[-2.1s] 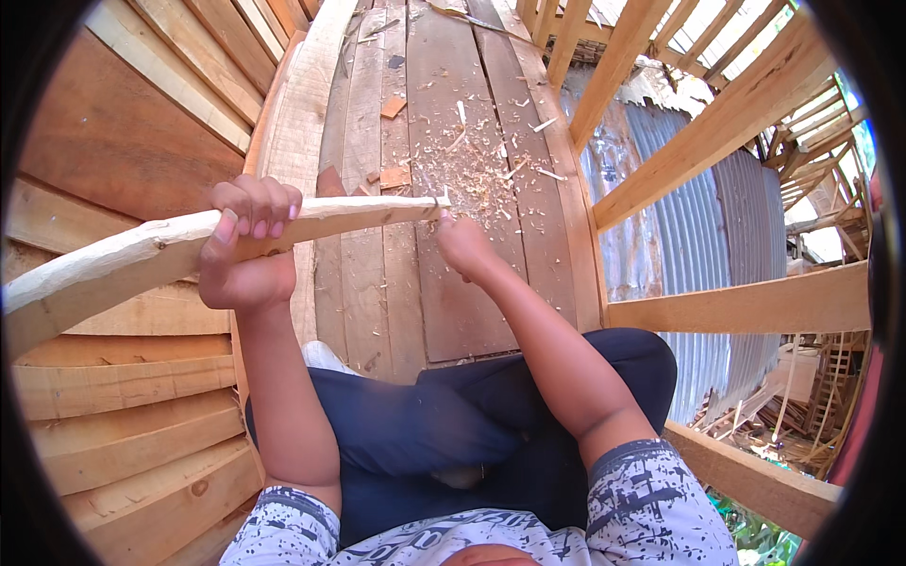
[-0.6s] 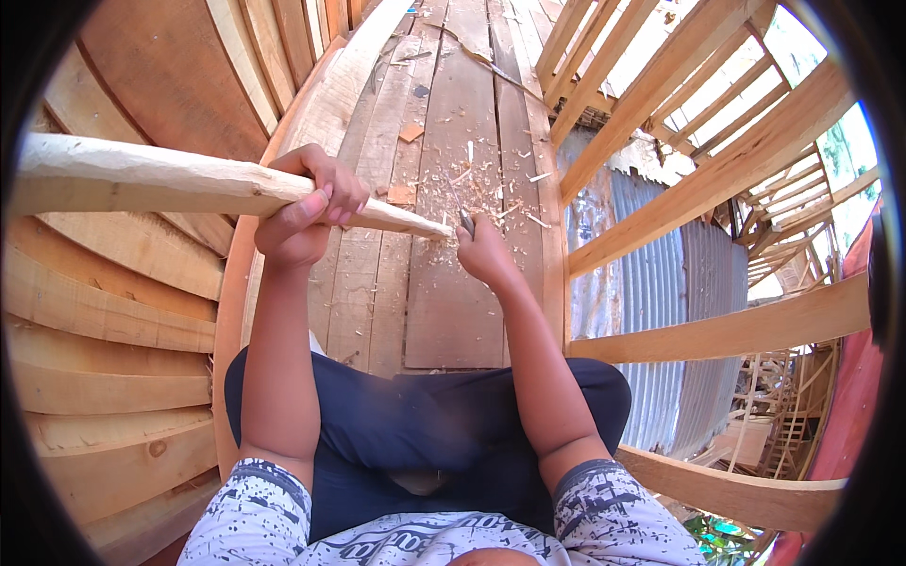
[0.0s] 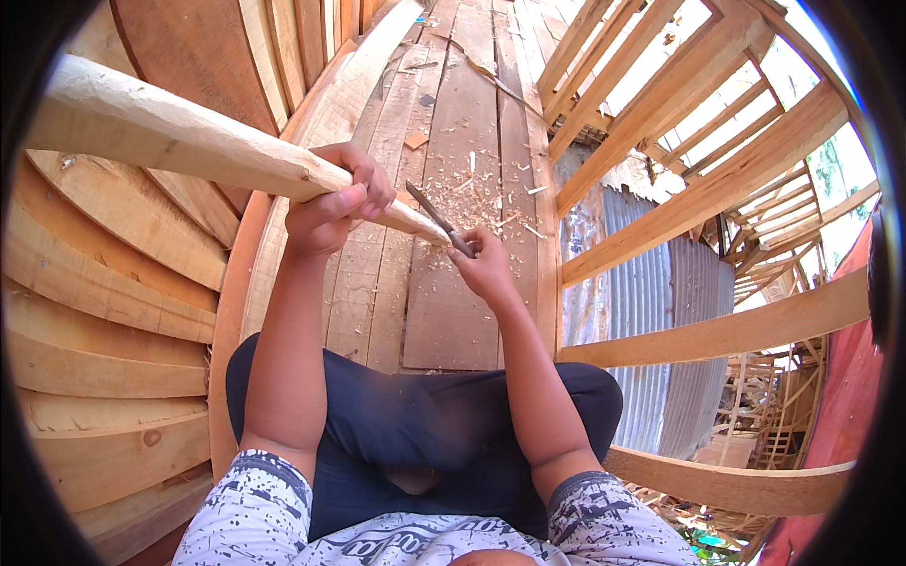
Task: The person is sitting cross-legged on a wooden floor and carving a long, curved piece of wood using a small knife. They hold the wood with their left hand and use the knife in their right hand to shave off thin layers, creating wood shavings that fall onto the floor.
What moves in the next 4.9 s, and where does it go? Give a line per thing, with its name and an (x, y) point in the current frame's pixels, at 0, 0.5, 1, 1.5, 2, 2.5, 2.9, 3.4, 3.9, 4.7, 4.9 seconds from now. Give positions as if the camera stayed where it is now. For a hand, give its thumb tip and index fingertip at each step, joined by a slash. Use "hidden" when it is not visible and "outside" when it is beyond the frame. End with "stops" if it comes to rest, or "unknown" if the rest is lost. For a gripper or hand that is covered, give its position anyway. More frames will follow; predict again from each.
long curved pale wooden stave: (276, 167) (281, 169) (284, 168) (279, 175) (282, 166) (276, 171) (273, 180) (274, 187) (281, 190) (288, 165) (294, 169)
small carving knife: (446, 226) (446, 232) (434, 215) (440, 229) (457, 238) (436, 225) (448, 237) (445, 235) (442, 233) (453, 250) (433, 231)
left hand: (355, 192)/(352, 191) (353, 193)/(353, 191) (354, 192)/(353, 191) (349, 197)/(349, 195) (356, 199)/(357, 195) (348, 203)/(349, 200) (352, 206)/(352, 202) (350, 211)/(348, 208) (360, 217)/(357, 210) (371, 173)/(346, 169) (365, 171)/(335, 168)
right hand: (451, 249)/(459, 247) (448, 253)/(463, 248) (444, 245)/(449, 251) (447, 253)/(453, 255) (450, 249)/(454, 264) (457, 229)/(457, 253) (468, 232)/(467, 254) (473, 236)/(472, 256) (468, 233)/(470, 255) (451, 258)/(450, 280) (437, 248)/(434, 270)

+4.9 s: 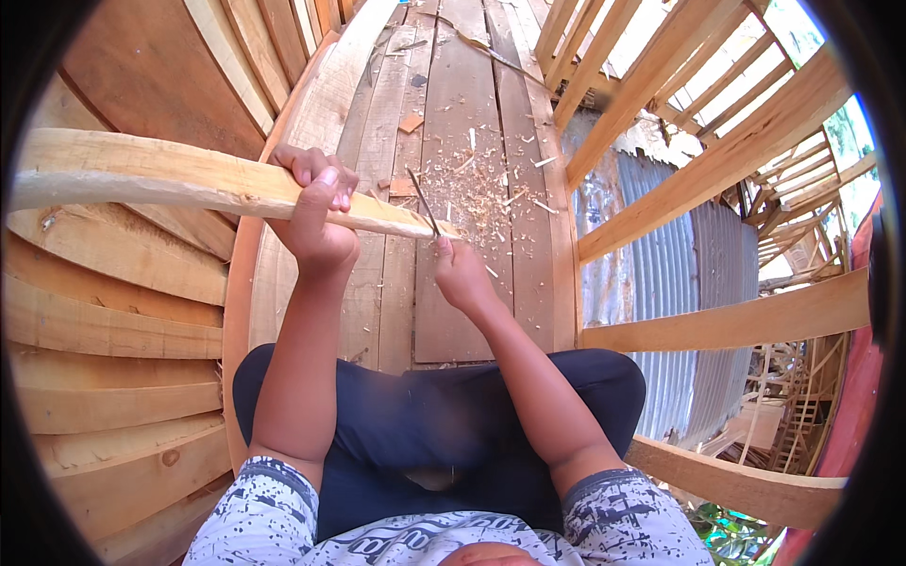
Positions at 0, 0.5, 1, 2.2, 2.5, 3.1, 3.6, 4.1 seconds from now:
long curved pale wooden stave: (255, 188) (260, 189) (259, 196) (243, 155) (244, 152) (248, 155) (266, 149) (276, 144)
small carving knife: (432, 221) (437, 233) (428, 233) (448, 239) (456, 241) (447, 234) (444, 176) (448, 210)
left hand: (329, 177)/(299, 179) (314, 175)/(291, 182) (314, 171)/(292, 182) (333, 164)/(312, 173) (338, 165)/(317, 171) (335, 158)/(316, 170) (329, 133)/(316, 149) (336, 127)/(321, 146)
right hand: (437, 239)/(439, 262) (441, 243)/(446, 265) (440, 239)/(445, 261) (447, 247)/(457, 256) (453, 244)/(462, 258) (450, 241)/(455, 260) (453, 206)/(454, 229) (451, 226)/(460, 244)

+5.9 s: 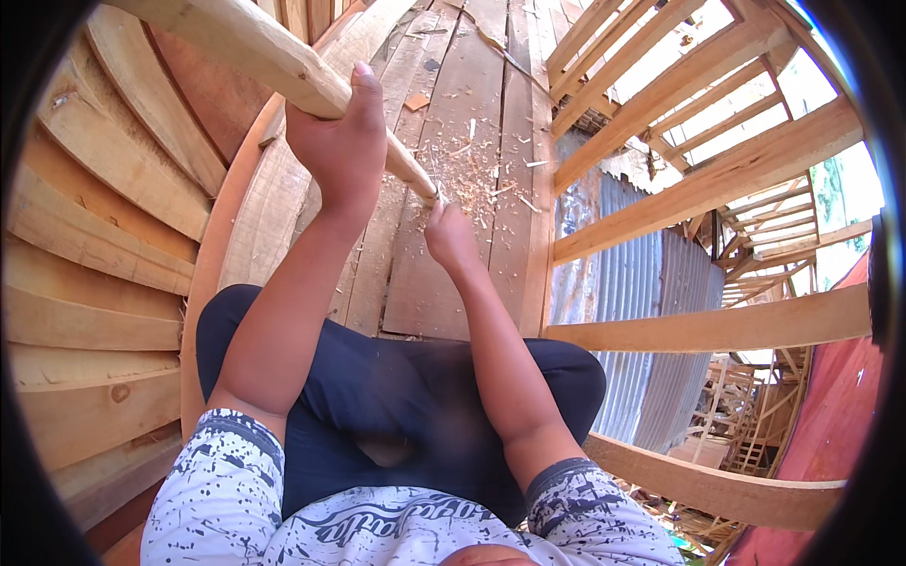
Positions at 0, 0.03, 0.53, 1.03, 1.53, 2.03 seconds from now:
small carving knife: (439, 195) (436, 197) (441, 181) (424, 174) (438, 193) (451, 214)
left hand: (368, 66)/(341, 82) (367, 65)/(340, 82) (380, 81)/(374, 92) (372, 68)/(355, 106) stops

